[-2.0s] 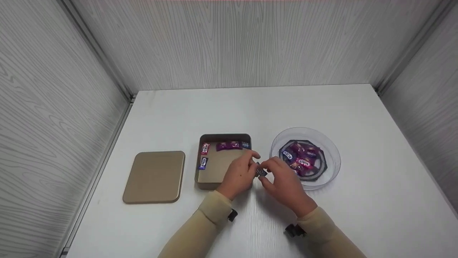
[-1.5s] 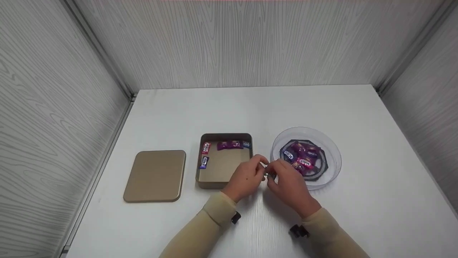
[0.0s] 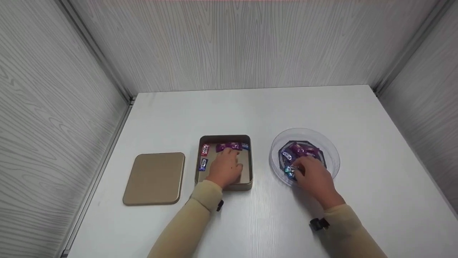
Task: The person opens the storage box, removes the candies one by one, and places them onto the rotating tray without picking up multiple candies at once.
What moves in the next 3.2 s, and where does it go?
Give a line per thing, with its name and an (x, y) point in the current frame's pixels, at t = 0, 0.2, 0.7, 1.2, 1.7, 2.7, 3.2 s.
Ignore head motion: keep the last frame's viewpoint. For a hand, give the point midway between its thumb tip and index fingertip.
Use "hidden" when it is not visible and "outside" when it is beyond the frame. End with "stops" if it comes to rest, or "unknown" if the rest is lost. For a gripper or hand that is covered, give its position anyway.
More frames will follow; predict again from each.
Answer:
purple wrapped candy: (235, 145) (235, 145) (234, 147) (237, 166) (240, 158) (267, 170) hidden
left hand: (237, 154) (237, 150) (236, 153) (231, 163) (240, 157) (268, 161) unknown
right hand: (292, 165) (293, 166) (292, 166) (291, 166) (282, 169) (262, 170) unknown

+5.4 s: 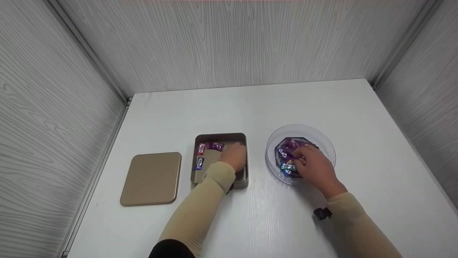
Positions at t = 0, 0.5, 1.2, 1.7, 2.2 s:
light blue wrapped candy: hidden hidden (236, 158) (249, 161) (263, 168)
left hand: (240, 149) (235, 157) (233, 158) (246, 153) (256, 159)
right hand: (292, 155) (284, 160) (269, 162) (251, 163) (255, 164)

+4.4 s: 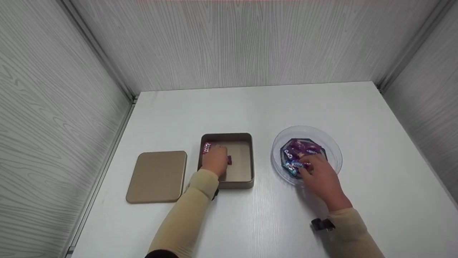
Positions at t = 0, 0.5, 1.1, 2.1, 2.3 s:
purple wrapped candy: (228, 160) (230, 153) (250, 155) (266, 164) (269, 163)
left hand: (222, 152) (227, 148) (248, 152) (269, 158) (268, 159)
right hand: (298, 161) (292, 164) (270, 164) (267, 166) (271, 165)

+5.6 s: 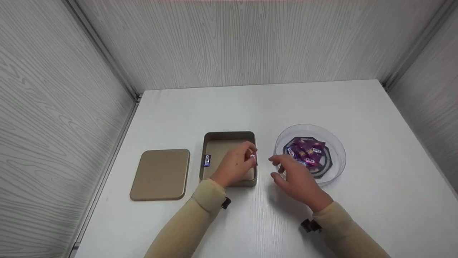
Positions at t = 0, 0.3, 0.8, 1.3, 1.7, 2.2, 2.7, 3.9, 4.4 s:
red and white wrapped candy: (253, 158) (265, 168) (272, 165) (297, 159) (298, 164) (297, 164) (297, 164) hidden hidden
dark blue wrapped candy: (207, 161) (207, 161) (207, 161) (207, 161) (207, 161) (209, 157) hidden (261, 173) (270, 175)
left hand: (252, 151) (264, 156) (270, 161) (256, 160) (232, 156) (224, 159) (222, 153) (259, 159) (269, 164)
right hand: (269, 163) (262, 167) (272, 165) (296, 156) (301, 156) (299, 155) (298, 156) (263, 171) (265, 174)

